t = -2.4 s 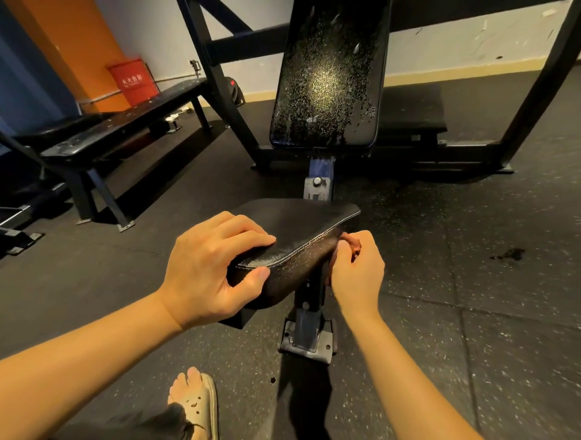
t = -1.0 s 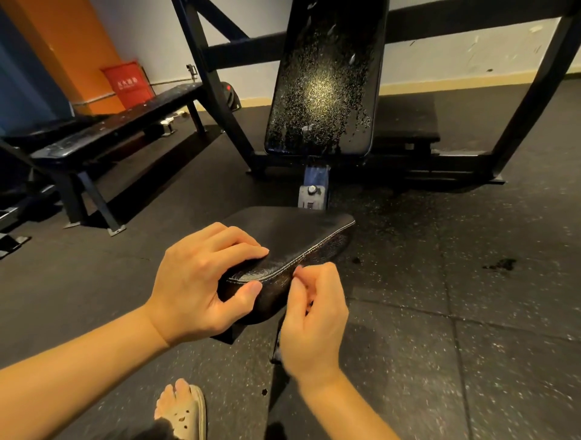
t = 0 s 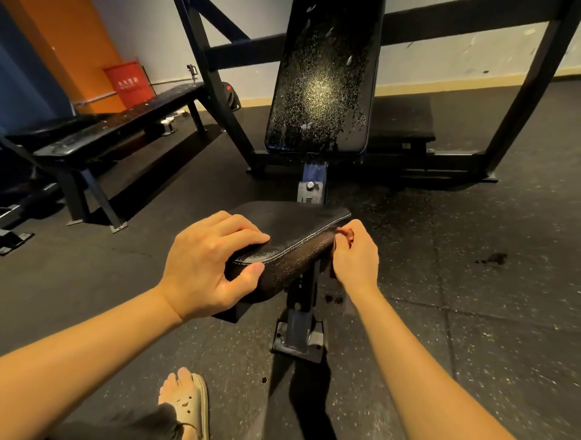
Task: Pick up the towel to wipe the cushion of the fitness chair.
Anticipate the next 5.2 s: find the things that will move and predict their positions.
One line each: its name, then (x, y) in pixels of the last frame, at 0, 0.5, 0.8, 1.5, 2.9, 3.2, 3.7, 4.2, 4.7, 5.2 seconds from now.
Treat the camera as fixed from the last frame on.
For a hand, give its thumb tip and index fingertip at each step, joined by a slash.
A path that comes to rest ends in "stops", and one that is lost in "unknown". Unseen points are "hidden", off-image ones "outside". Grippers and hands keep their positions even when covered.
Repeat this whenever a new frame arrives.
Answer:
small reddish-brown towel: (343, 236) (342, 251) (340, 238) (292, 273) (315, 253) (304, 264) (285, 270) (350, 235) (301, 254) (300, 235)
left hand: (261, 259)/(267, 243) (260, 259)/(267, 242) (260, 259)/(266, 242) (261, 258)/(267, 243) (261, 258)/(266, 243) (259, 256)/(266, 242) (258, 254)/(267, 241) (259, 255)/(266, 243) (258, 254)/(264, 242) (233, 246)/(254, 241)
right hand: (341, 234)/(337, 237) (353, 240)/(343, 224) (349, 227)/(356, 223) (277, 278)/(287, 260) (322, 239)/(322, 241) (305, 260)/(313, 258) (272, 275)/(283, 265) (347, 238)/(349, 239) (294, 257)/(297, 250) (293, 238)/(288, 233)

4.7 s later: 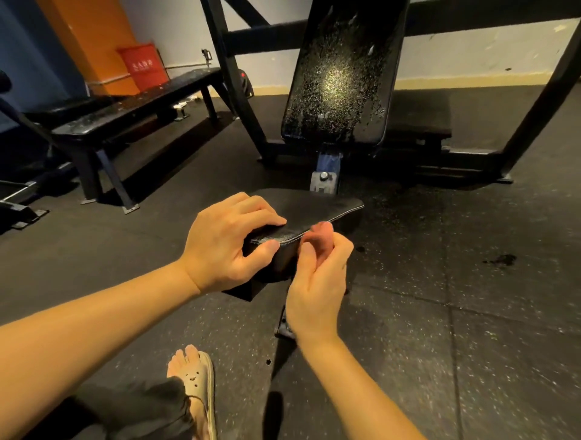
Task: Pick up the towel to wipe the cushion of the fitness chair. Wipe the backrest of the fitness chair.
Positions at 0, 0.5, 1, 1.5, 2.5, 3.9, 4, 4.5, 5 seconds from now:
small reddish-brown towel: (318, 239) (318, 220) (345, 186) (309, 201) (247, 105) (343, 116) (319, 116) (323, 108) (300, 104)
left hand: (277, 236)/(282, 225) (255, 226)/(273, 223) (261, 205)/(266, 197) (238, 212)/(248, 209) (250, 79)/(248, 83) (281, 119)/(300, 83) stops
right hand: (311, 242)/(314, 235) (311, 223)/(307, 217) (339, 186)/(342, 190) (304, 202)/(309, 205) (247, 79)/(255, 96) (345, 106)/(351, 109) (323, 104)/(327, 106) (322, 106)/(326, 107) (299, 105)/(304, 104)

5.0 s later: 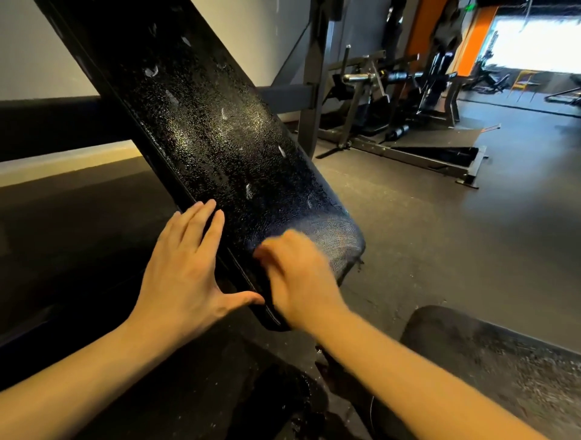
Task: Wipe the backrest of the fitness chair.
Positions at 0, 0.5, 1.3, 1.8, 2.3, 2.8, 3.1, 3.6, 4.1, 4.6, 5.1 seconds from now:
small reddish-brown towel: (263, 256) (264, 255) (325, 198) (311, 162) (303, 160) (335, 196) (248, 228) (257, 262) (281, 282) (299, 270) (296, 234)
left hand: (264, 296)/(218, 218) (251, 279)/(194, 196) (254, 279)/(196, 186) (246, 257)/(188, 185) (243, 253)/(190, 171) (238, 254)/(186, 173) (240, 250)/(186, 172) (239, 251)/(186, 175) (242, 252)/(185, 170) (240, 255)/(186, 168) (242, 250)/(187, 167)
right hand: (271, 258)/(266, 252) (267, 259)/(263, 252) (320, 197)/(324, 199) (308, 162)/(310, 162) (302, 156)/(303, 159) (330, 191)/(329, 192) (248, 227)/(245, 221) (258, 260)/(253, 252) (281, 279)/(276, 269) (296, 270)/(293, 260) (295, 233)/(292, 226)

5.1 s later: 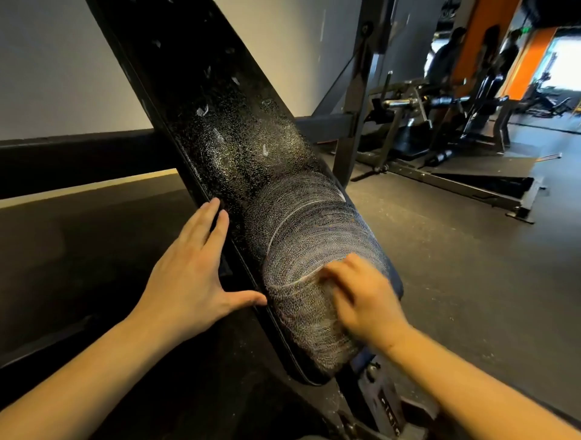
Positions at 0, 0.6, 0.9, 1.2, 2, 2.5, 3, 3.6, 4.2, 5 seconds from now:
small reddish-brown towel: (330, 279) (352, 207) (246, 240) (328, 182) (311, 259) (324, 279) (346, 300) (394, 266) (306, 274) (355, 285)
left hand: (273, 297)/(227, 205) (254, 269)/(213, 187) (250, 268)/(211, 190) (253, 269)/(212, 185) (255, 269)/(211, 183) (270, 294)/(224, 196) (270, 298)/(221, 209) (275, 311)/(223, 212) (289, 333)/(229, 226) (286, 332)/(228, 225)
right hand: (329, 277)/(325, 268) (345, 202)/(345, 201) (243, 238)/(241, 229) (326, 179)/(329, 177) (306, 260)/(306, 252) (318, 281)/(315, 271) (342, 297)/(338, 289) (392, 261)/(390, 258) (309, 275)/(307, 268) (353, 288)/(351, 280)

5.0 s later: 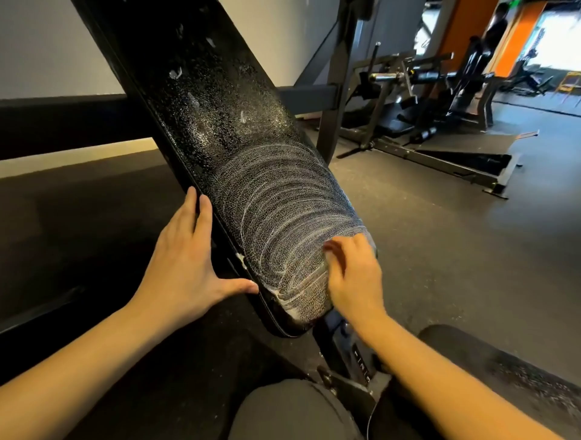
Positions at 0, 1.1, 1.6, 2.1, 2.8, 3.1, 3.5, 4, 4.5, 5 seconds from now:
small reddish-brown towel: (331, 249) (320, 212) (254, 232) (239, 245) (326, 163) (254, 222) (216, 190) (223, 204) (235, 256) (292, 278)
left hand: (263, 289)/(207, 190) (261, 288)/(206, 189) (257, 282)/(208, 196) (246, 268)/(198, 193) (237, 262)/(201, 195) (226, 250)/(191, 186) (230, 243)/(192, 181) (232, 245)/(193, 182) (226, 244)/(192, 181) (228, 248)/(191, 177)
right hand: (329, 252)/(329, 245) (315, 213)/(316, 207) (253, 233)/(251, 226) (240, 245)/(235, 236) (324, 158)/(325, 156) (253, 224)/(249, 212) (215, 189)/(213, 182) (223, 205)/(219, 193) (233, 250)/(229, 242) (289, 277)/(282, 262)

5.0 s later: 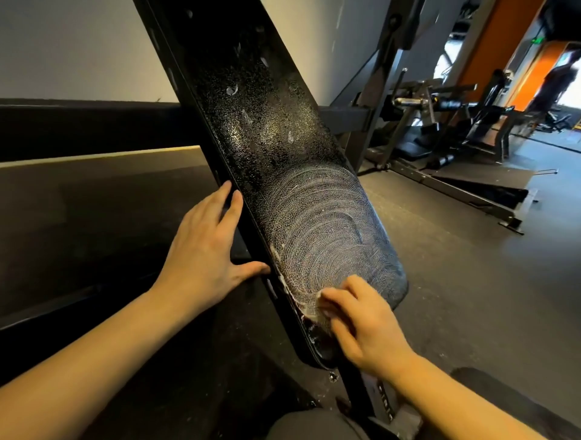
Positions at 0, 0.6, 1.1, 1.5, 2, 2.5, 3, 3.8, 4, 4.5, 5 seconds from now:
small reddish-brown towel: (330, 307) (378, 262) (309, 351) (389, 265) (359, 258) (304, 263) (276, 255) (322, 195) (308, 277) (327, 215) (302, 209)
left hand: (268, 270)/(237, 194) (296, 324)/(251, 229) (298, 323)/(252, 232) (300, 323)/(253, 229) (298, 321)/(252, 232) (298, 318)/(251, 234) (298, 318)/(251, 236) (302, 319)/(255, 235) (299, 319)/(255, 237) (297, 322)/(256, 232) (293, 320)/(254, 234)
right hand: (328, 306)/(321, 289) (375, 261)/(376, 257) (309, 354)/(304, 335) (386, 264)/(388, 265) (354, 256)/(356, 252) (303, 263)/(299, 250) (279, 259)/(273, 242) (318, 196)/(320, 192) (306, 278)/(302, 265) (327, 199)/(346, 189) (309, 223)/(306, 206)

